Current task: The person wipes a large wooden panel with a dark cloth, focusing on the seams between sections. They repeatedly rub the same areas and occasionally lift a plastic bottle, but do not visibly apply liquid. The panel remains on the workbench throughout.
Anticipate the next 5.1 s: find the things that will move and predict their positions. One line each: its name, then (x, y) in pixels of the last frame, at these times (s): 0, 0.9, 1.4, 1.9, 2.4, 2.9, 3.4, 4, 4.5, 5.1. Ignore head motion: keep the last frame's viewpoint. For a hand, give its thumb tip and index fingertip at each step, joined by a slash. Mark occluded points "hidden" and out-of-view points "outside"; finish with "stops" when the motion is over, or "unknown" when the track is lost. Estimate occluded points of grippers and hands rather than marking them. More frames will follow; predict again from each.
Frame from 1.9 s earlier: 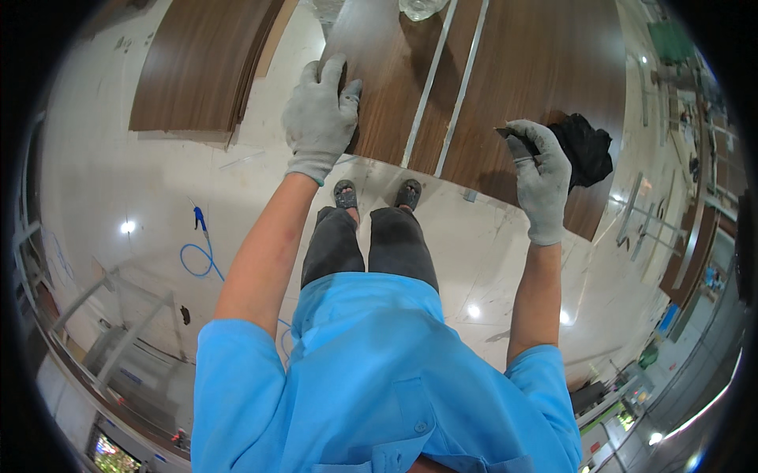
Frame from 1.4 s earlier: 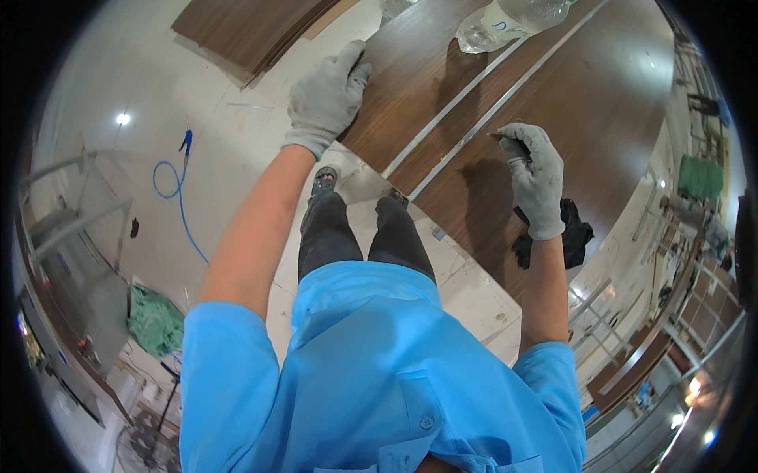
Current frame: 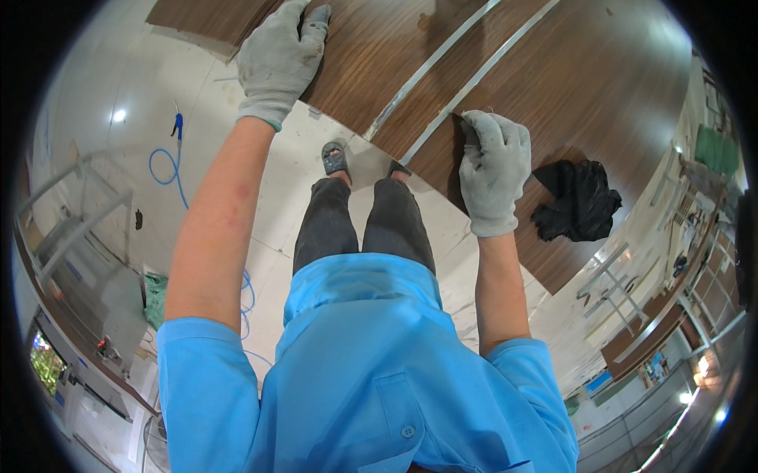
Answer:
small metal scraper blade: (457, 116) (417, 165) (418, 168) (528, 97) (496, 121) hidden hidden hidden hidden hidden
left hand: (320, 9)/(302, 7) (328, 8)/(305, 6) (331, 10)/(309, 5) (334, 13)/(312, 13) (402, 72)/(404, 52) (403, 124)/(411, 110) (436, 61)/(458, 64) (432, 65)/(454, 68) (428, 67)/(454, 70) (424, 72)/(447, 77)
right hand: (473, 140)/(467, 113) (430, 188)/(427, 162) (427, 191)/(426, 172) (533, 108)/(536, 96) (507, 134)/(498, 123) (454, 146)/(476, 132) (524, 135)/(534, 131) (527, 135)/(534, 136) stops

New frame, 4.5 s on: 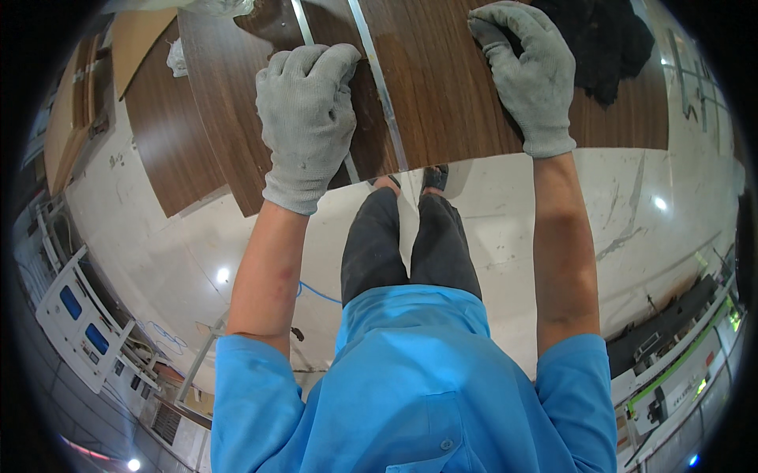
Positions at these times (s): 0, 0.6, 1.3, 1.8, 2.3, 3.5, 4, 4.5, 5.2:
left hand: (339, 76)/(355, 56) (342, 83)/(358, 66) (340, 93)/(355, 73) (341, 85)/(363, 64) (340, 84)/(359, 64) (349, 114)/(371, 95) (350, 110)/(370, 90) (351, 114)/(367, 95) (348, 122)/(365, 101)

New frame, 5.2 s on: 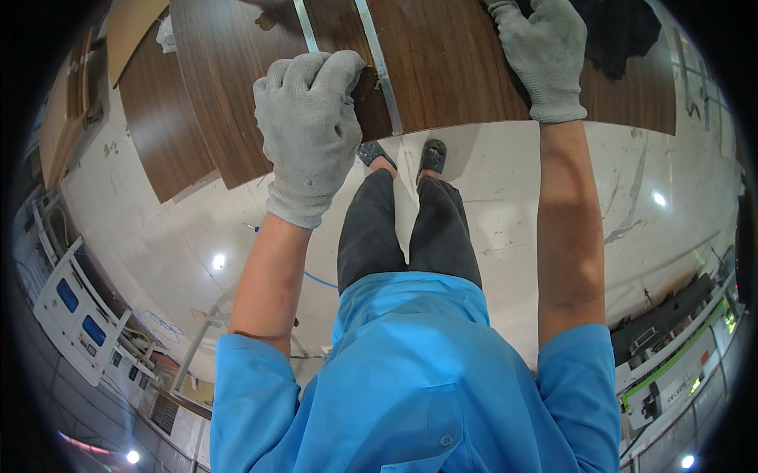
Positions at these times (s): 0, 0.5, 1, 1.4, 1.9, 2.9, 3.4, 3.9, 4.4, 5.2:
small metal scraper blade: (367, 67) (373, 72) (364, 46) (383, 108) (388, 129) hidden hidden hidden hidden hidden
left hand: (338, 88)/(357, 65) (344, 89)/(362, 67) (337, 65)/(357, 40) (353, 126)/(377, 102) (355, 141)/(379, 121) (346, 101)/(369, 78) (315, 90)/(340, 70) (296, 115)/(309, 95) (296, 80)/(305, 60) (310, 139)/(326, 117)

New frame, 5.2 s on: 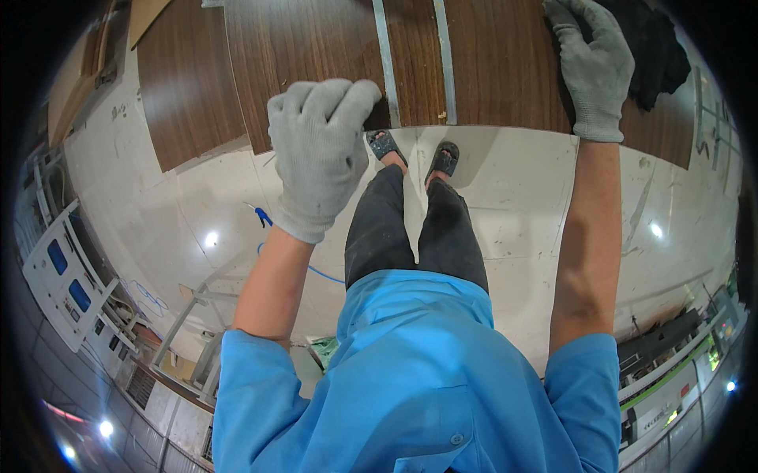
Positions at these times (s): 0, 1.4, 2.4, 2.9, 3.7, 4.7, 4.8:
small metal scraper blade: hidden hidden hidden (386, 127) (381, 111) (384, 122) (386, 130)
left hand: (352, 115)/(375, 95) outside (348, 126)/(374, 107) (354, 142)/(377, 124) (350, 131)/(373, 110) (351, 141)/(372, 122) (354, 145)/(375, 127)

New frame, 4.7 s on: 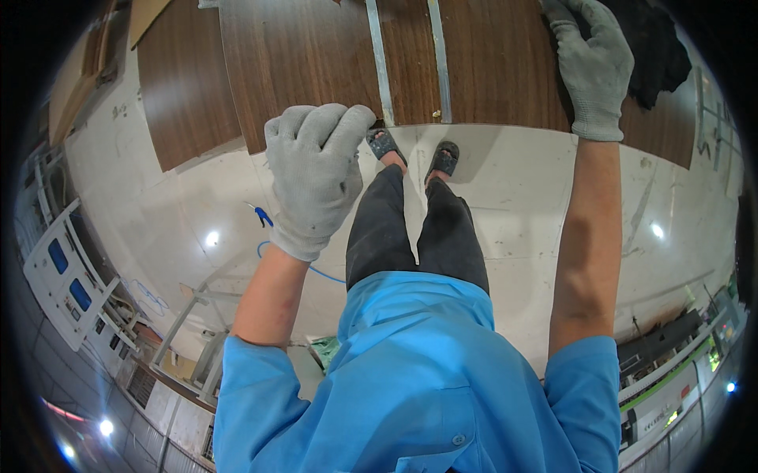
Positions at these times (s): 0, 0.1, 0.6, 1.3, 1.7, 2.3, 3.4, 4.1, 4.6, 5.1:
black cloth: (657, 52) (657, 52) (657, 52) (657, 52) (657, 52) (657, 52) (385, 66) outside outside hidden
small metal scraper blade: (379, 121) (381, 129) (378, 113) (374, 91) (442, 42) outside outside stops
left hand: (346, 141)/(367, 121) (350, 145)/(370, 126) (348, 150)/(370, 130) (341, 114)/(358, 94) (393, 219)/(396, 200) (282, 102)/(248, 72) (298, 71)/(281, 46) (303, 76)/(282, 48) (330, 1)/outside outside
right hand: (548, 1)/(554, 2) outside/(554, 0) outside (548, 2)/(553, 2) (459, 151)/(436, 123) (544, 15)/(549, 6) (423, 134)/(389, 109) outside (402, 23)/outside unknown

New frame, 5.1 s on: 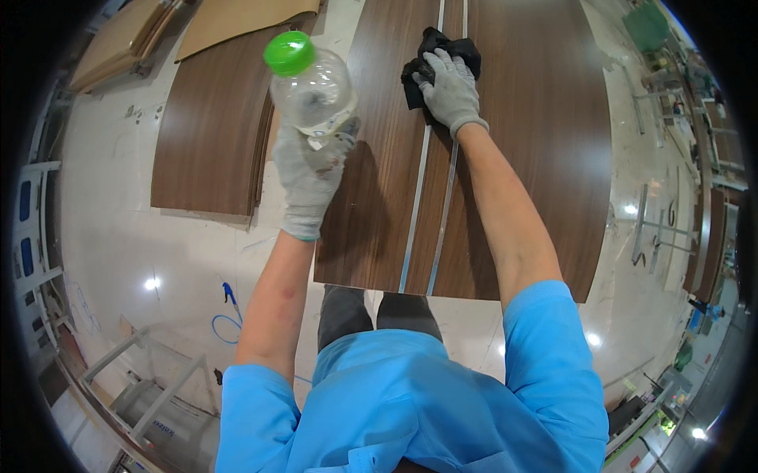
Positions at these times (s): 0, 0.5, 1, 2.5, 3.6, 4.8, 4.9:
black cloth: (438, 65) (442, 79) (447, 80) (439, 268) (447, 240) (456, 190) (455, 194)
clear plastic bottle with green cap: (311, 91) (345, 82) (247, 128) (391, 134) stops
left hand: (348, 125)/(322, 99) (366, 117)/(341, 93) (297, 151)/(263, 122) (349, 186)/(307, 153) (345, 226)/(322, 205) stops
right hand: (419, 92)/(421, 67) (430, 98)/(441, 73) (429, 94)/(438, 74) (457, 265)/(441, 246) (460, 237)/(446, 219) (465, 200)/(454, 181) (465, 202)/(453, 181)

